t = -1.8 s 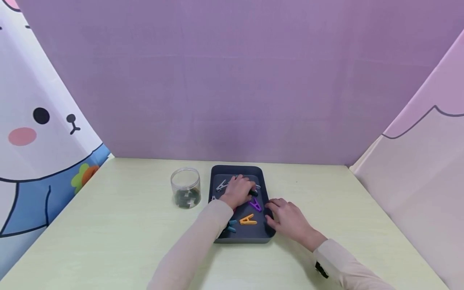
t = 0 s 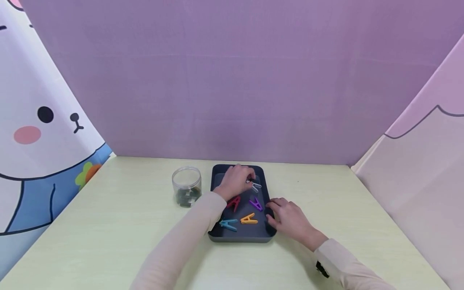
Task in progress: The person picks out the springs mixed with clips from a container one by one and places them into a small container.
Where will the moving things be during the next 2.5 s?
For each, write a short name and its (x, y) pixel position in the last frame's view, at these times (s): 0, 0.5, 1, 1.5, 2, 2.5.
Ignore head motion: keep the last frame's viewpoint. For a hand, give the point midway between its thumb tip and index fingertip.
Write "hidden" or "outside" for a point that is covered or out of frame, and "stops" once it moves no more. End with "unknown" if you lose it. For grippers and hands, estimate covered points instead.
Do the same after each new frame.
small black spring: (252, 182) (247, 178) (234, 180) (214, 177) (197, 173) hidden
left hand: (252, 182) (246, 180) (233, 181) (212, 179) (193, 174) unknown

